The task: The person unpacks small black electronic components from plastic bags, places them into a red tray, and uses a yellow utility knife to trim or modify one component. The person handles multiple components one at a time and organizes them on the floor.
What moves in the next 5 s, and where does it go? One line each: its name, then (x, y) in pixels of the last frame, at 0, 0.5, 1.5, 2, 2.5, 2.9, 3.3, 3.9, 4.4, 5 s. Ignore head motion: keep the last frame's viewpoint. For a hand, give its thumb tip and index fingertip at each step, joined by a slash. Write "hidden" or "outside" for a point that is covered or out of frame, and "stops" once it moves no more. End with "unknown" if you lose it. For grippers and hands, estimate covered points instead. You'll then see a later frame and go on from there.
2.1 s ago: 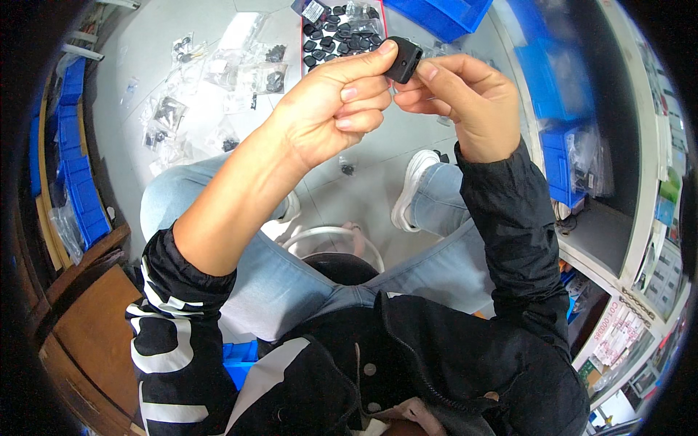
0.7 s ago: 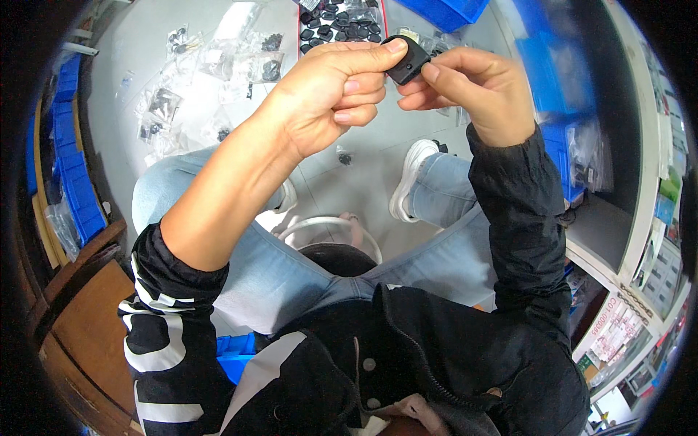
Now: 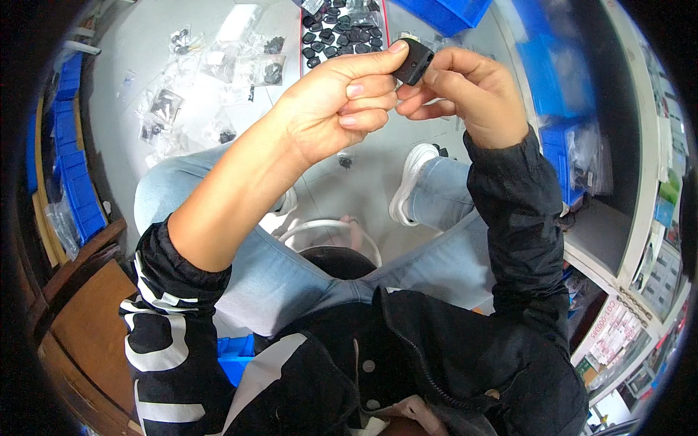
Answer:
small empty clear plastic bag: hidden hidden (428, 41) (421, 52) (416, 60) (416, 91) (425, 89) (424, 91) (441, 96) (481, 113)
left hand: (393, 42)/(381, 65) (378, 34)/(375, 61) outside (101, 88)/(105, 104) (196, 173)/(199, 166) (206, 125)/(211, 122) (213, 132)/(217, 135) (216, 133)/(216, 135) (205, 137)/(205, 132) (165, 82)/(170, 76)
right hand: (427, 72)/(411, 62) (398, 85)/(400, 33) (442, 39)/(439, 17) (468, 41)/(464, 25) (432, 69)/(430, 53) (431, 93)/(429, 82) (438, 95)/(437, 84) (438, 100)/(435, 85) (454, 107)/(452, 93) (475, 122)/(476, 117)

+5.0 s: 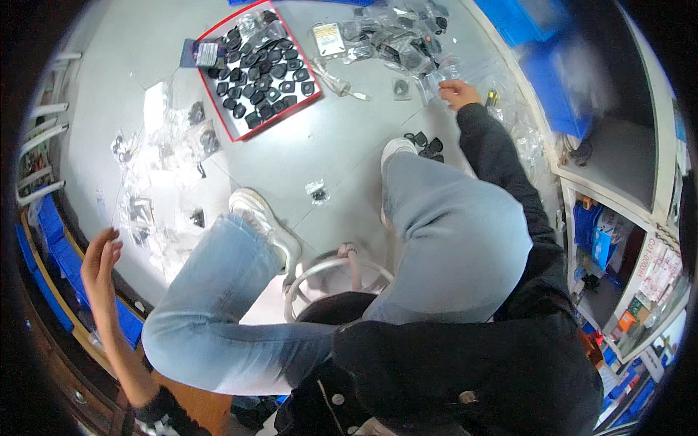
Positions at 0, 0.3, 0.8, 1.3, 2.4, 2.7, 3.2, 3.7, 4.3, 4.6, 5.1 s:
black plastic key shell: hidden hidden hidden hidden (392, 64) (413, 73) (436, 161) hidden hidden hidden hidden
black plastic key shell: hidden hidden hidden hidden hidden hidden hidden (405, 79) (421, 68) (426, 71) (436, 98)
left hand: (110, 244)/(113, 230) (213, 218)/(206, 192) (252, 201)/(243, 172) (255, 207)/(248, 174) (264, 208)/(259, 174) (269, 212)/(258, 179) (264, 211)/(252, 187) (263, 211)/(250, 186) (264, 213)/(252, 189) stops
right hand: (440, 90)/(440, 83) (415, 72)/(421, 61) (417, 53)/(423, 48) (402, 58)/(400, 43) (390, 67)/(397, 63) (418, 81)/(410, 85) (445, 149)/(448, 148) (407, 82)/(405, 75) (435, 73)/(416, 66) (436, 75)/(414, 66) (436, 83)/(423, 81)

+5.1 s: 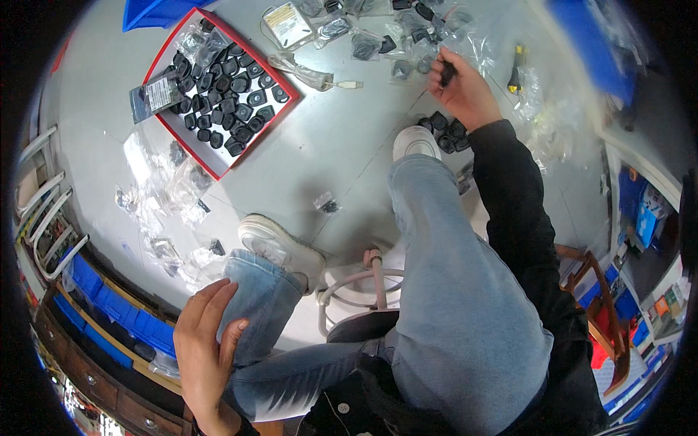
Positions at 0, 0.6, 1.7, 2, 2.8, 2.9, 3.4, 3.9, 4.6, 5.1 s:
black key shell with ring hole: (387, 45) (395, 48) (371, 41) (364, 39) (374, 42) (370, 44) (193, 347) (172, 415) outside outside
black key shell in clear bag: (364, 45) (364, 45) (354, 48) (364, 73) stops
left hand: (247, 318)/(231, 287) (253, 315)/(234, 282) (258, 325)/(239, 289) (258, 322)/(240, 287) (259, 321)/(241, 286) (259, 321)/(240, 286) (193, 369)/(174, 300) (169, 421)/(148, 377) outside outside
right hand: (443, 53)/(425, 50) (392, 52)/(400, 40) (334, 56)/(340, 44) (372, 72)/(375, 68) (380, 53)/(370, 67) (379, 56)/(369, 70) (223, 290)/(146, 335) (211, 429)/(161, 371) outside outside

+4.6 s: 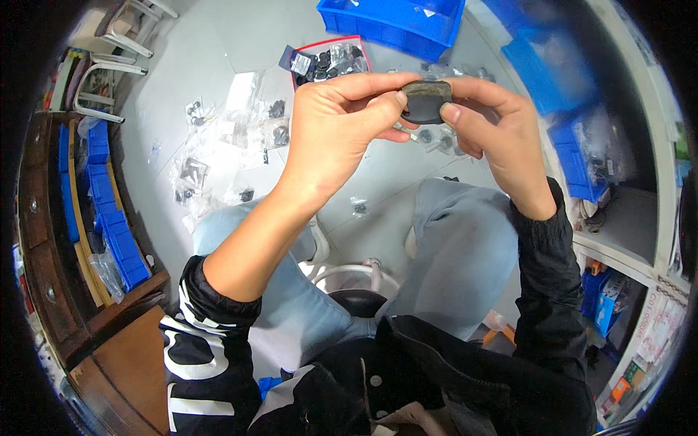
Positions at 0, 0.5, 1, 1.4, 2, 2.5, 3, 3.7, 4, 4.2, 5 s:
black key shell with ring hole: (425, 101) (374, 105) (382, 126) (380, 127) (386, 128) (379, 134) (386, 128) (375, 122) (302, 95) (283, 78) (308, 127)
left hand: (398, 96)/(412, 79) (347, 102)/(364, 85) (373, 123)/(376, 107) (366, 128)/(371, 116) (374, 129)/(375, 114) (363, 128)/(373, 111) (375, 132)/(377, 117) (357, 124)/(364, 112) (271, 94)/(283, 81) (252, 82)/(267, 71) (305, 111)/(307, 108)
right hand: (444, 109)/(432, 90) (390, 103)/(378, 98) (389, 137)/(394, 124) (383, 141)/(395, 132) (385, 141)/(399, 128) (387, 143)/(391, 129) (391, 139)/(396, 129) (378, 138)/(380, 126) (320, 111)/(334, 107) (309, 95)/(326, 90) (504, 182)/(507, 188)

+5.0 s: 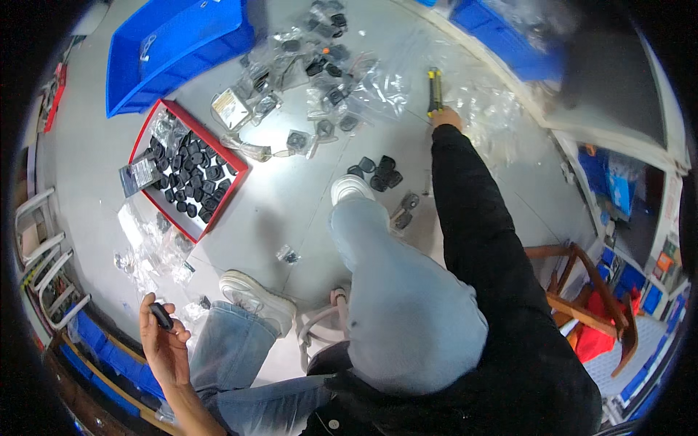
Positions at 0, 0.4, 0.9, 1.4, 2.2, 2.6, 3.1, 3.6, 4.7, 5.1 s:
black key shell with ring hole: (161, 316) (170, 312) (206, 415) outside (172, 408) (165, 393) (182, 388) (159, 387) (159, 389) (207, 379)
yellow and black utility knife: (435, 93) (429, 100) (194, 266) (170, 384) (238, 331) (226, 345) (212, 327) (206, 336) (219, 312) (276, 316)
left hand: (147, 314)/(149, 292) (160, 311)/(161, 295) outside/(168, 355) outside/(172, 430) (199, 409)/(194, 365) (178, 413)/(139, 366) (195, 402)/(148, 359) (170, 396)/(177, 386) (165, 393)/(177, 392) (213, 387)/(219, 374)
right hand: (431, 109)/(439, 112) (417, 111)/(427, 115) outside/(226, 373) outside/(198, 424) (192, 395)/(200, 363) (195, 420)/(174, 386) (183, 400)/(181, 380) (181, 409)/(171, 386) (190, 382)/(177, 360) (230, 359)/(223, 339)

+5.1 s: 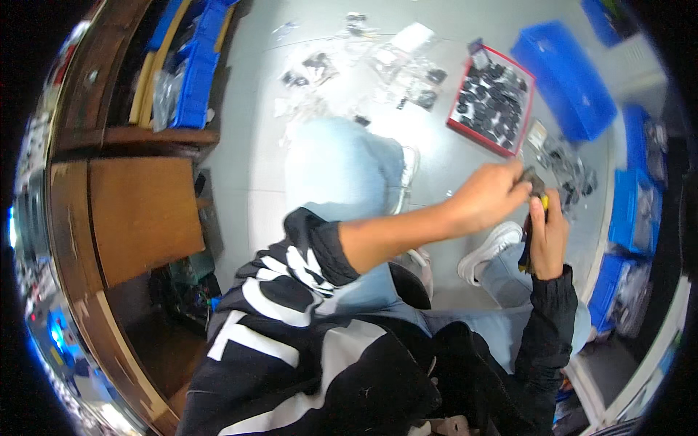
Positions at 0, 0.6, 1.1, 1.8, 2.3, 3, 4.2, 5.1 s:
black key shell with ring hole: (531, 181) (595, 182) (583, 179) (559, 178) (558, 174) (558, 174) (561, 177) (565, 179)
yellow and black utility knife: (534, 223) (584, 240) (569, 240) (572, 204) (565, 202) (564, 204) (571, 207) (571, 209)
left hand: (530, 187)/(516, 186) (588, 202)/(578, 189) (577, 193)/(564, 192) (553, 184)/(543, 191) (555, 184)/(545, 192) (554, 184)/(546, 191) (553, 187)/(542, 191) (554, 192)/(545, 190)
right hand: (535, 199)/(538, 191) (608, 204)/(594, 196) (593, 197)/(579, 195) (566, 195)/(573, 194) (566, 195)/(571, 190) (564, 195)/(569, 190) (566, 199)/(573, 194) (570, 204)/(577, 200)

